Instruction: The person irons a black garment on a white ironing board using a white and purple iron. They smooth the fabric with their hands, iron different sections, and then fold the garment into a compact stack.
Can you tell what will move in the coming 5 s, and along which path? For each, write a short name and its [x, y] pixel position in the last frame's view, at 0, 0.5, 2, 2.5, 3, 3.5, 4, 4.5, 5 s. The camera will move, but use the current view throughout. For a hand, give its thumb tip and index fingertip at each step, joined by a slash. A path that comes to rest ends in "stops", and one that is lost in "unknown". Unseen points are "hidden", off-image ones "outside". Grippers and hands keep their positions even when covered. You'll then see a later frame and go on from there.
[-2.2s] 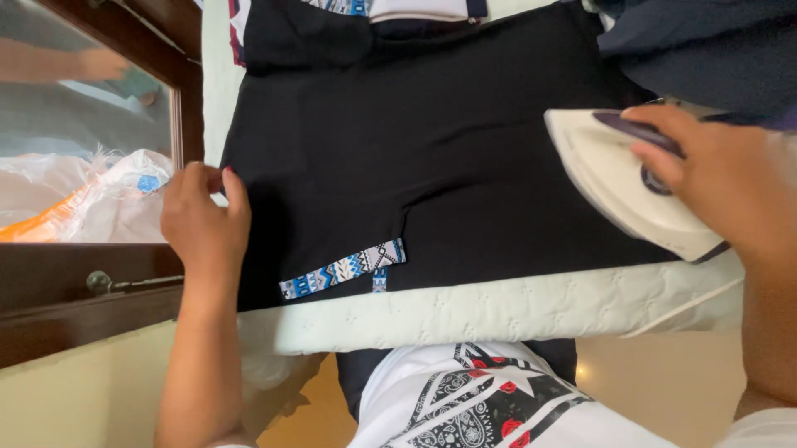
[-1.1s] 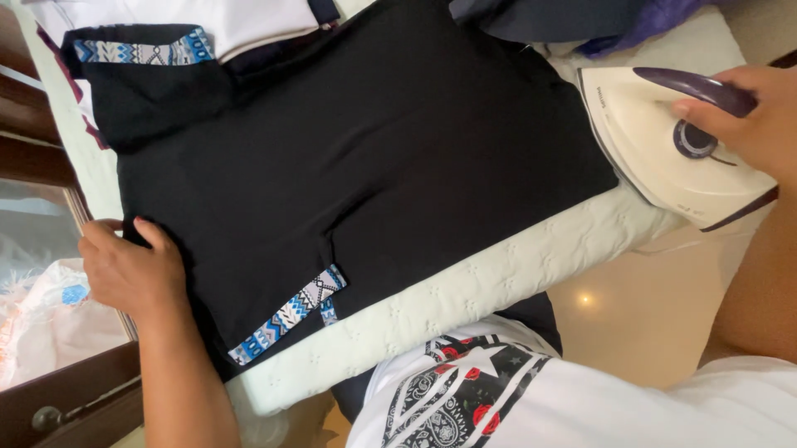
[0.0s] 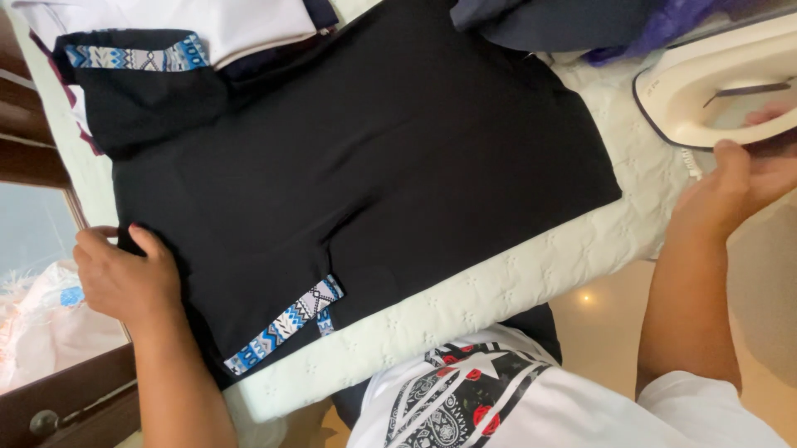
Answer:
black shirt with blue patterned trim: [355, 168] [355, 168] [371, 200] [378, 216] [389, 214] [370, 210] [366, 218] stops
white and purple iron: [725, 90] [677, 108] stops
left hand: [132, 232]/[111, 240] [135, 233]/[113, 240] [54, 259]/[35, 265] [171, 337]/[169, 346] [257, 254]/[274, 248] [484, 175]/[485, 117] [488, 183]/[489, 123] [483, 178]/[481, 123] [463, 195]/[450, 135]
right hand: [720, 151]/[764, 133] [506, 135]/[488, 109] unknown

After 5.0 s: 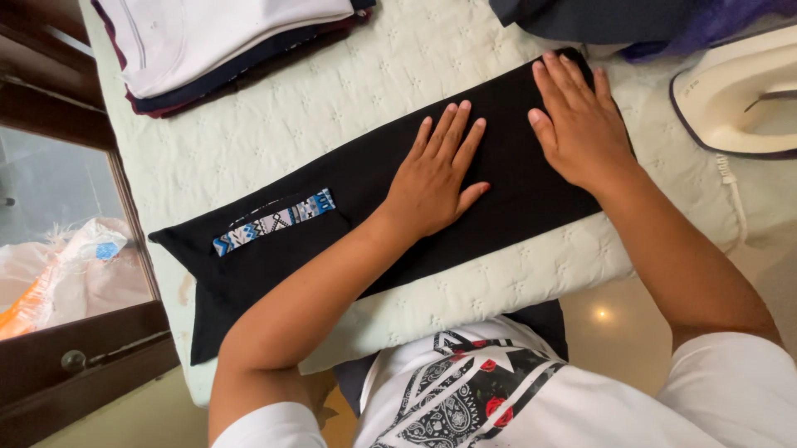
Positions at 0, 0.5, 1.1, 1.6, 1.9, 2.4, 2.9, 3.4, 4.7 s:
black shirt with blue patterned trim: [384, 197] [384, 197] [390, 211] [423, 191] [423, 190] [396, 201] stops
left hand: [490, 183]/[483, 120] [352, 227]/[341, 181] [178, 232]/[162, 228] [240, 244]/[213, 244] [220, 233]/[191, 228] [228, 265]/[183, 236] [230, 229]/[199, 203] [202, 223]/[174, 212] [463, 259]/[460, 195]
right hand: [527, 116]/[531, 66] [456, 177]/[436, 124] [364, 196]/[342, 158] [335, 217]/[341, 200] [319, 210]/[312, 173] [314, 273]/[277, 238] [405, 222]/[371, 182] [442, 227]/[408, 190] [527, 78]/[543, 35]

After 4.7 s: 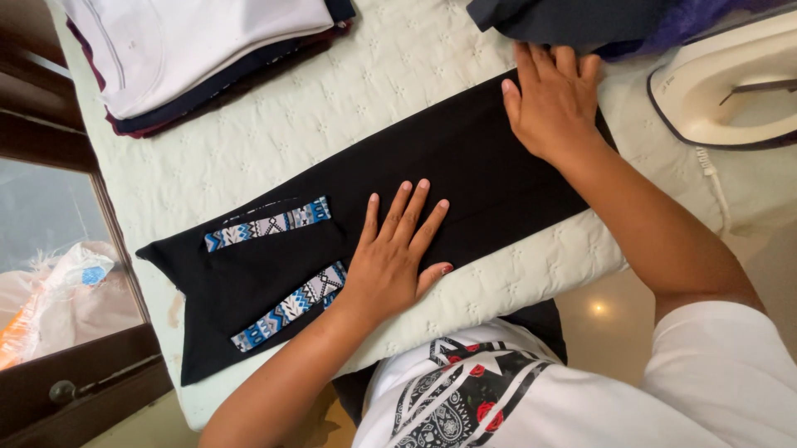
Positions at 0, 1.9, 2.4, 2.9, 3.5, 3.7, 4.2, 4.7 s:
white and purple iron: [732, 90] hidden [373, 186] [382, 190] [407, 193] [424, 186] [456, 173] [538, 144]
left hand: [453, 265]/[446, 202] [239, 201]/[202, 161] [171, 236]/[166, 240] [166, 236]/[165, 241] [180, 229]/[169, 236] [175, 231]/[168, 237] [346, 229]/[293, 181] [353, 233]/[314, 186]

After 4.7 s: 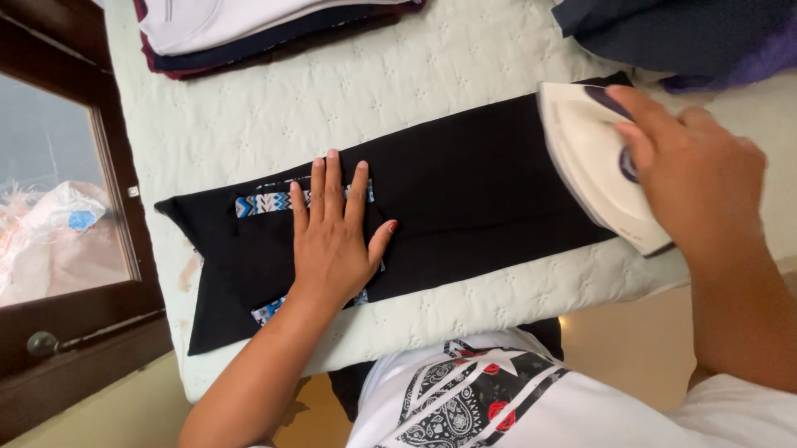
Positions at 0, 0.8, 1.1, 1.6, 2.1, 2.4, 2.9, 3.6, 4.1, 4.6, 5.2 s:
white and purple iron: [613, 162] [647, 196] [607, 148] [613, 209] [505, 143] [514, 159] [505, 183] [561, 200] [543, 193] [581, 188] [537, 216]
right hand: [624, 130]/[624, 89] [662, 169]/[658, 130] [611, 119]/[607, 82] [623, 197]/[610, 156] [483, 117]/[466, 87] [492, 136]/[471, 104] [483, 167]/[462, 132] [569, 207]/[528, 198] [540, 200]/[505, 196] [566, 209]/[614, 189] [508, 262]/[554, 234]

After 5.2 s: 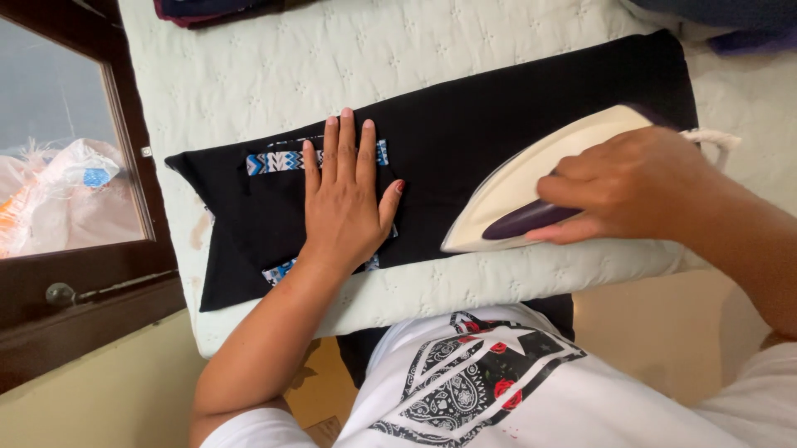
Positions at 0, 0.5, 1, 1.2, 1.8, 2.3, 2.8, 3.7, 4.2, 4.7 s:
white and purple iron: [560, 180] [542, 151] [583, 118] [534, 129] [701, 110] [537, 122] [262, 217] [306, 217] [321, 184] [335, 187]
left hand: [401, 180]/[370, 122] [378, 167]/[358, 119] [384, 170]/[345, 117] [383, 170]/[343, 117] [381, 170]/[343, 116] [135, 103]/[130, 94] [135, 147]/[150, 133] [193, 152]/[154, 128] [169, 158]/[169, 163] [173, 134]/[166, 151]
right hand: [526, 229]/[578, 201] [522, 157]/[570, 136] [562, 89]/[617, 69] [504, 124]/[531, 82] [718, 56]/[748, 24] [538, 101]/[525, 41] [254, 243]/[228, 223] [307, 237]/[273, 212] [303, 184]/[279, 147] [327, 197]/[298, 161]

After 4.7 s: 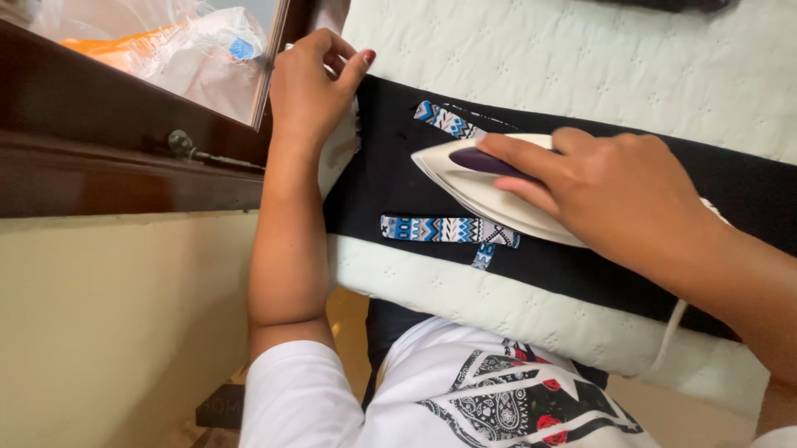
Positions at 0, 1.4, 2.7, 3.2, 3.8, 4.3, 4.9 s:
black shirt with blue patterned trim: [548, 249] [548, 249] [548, 249] [548, 249] [548, 249] [569, 211] [638, 227]
white and purple iron: [529, 184] outside outside outside outside outside hidden
left hand: [369, 54]/[352, 66] [356, 72]/[352, 73] [352, 75]/[349, 80] [353, 74]/[350, 77] [352, 75]/[348, 78] [378, 84]/[362, 48] [601, 254]/[604, 168]
right hand: [500, 187]/[490, 141] outside outside outside outside outside outside

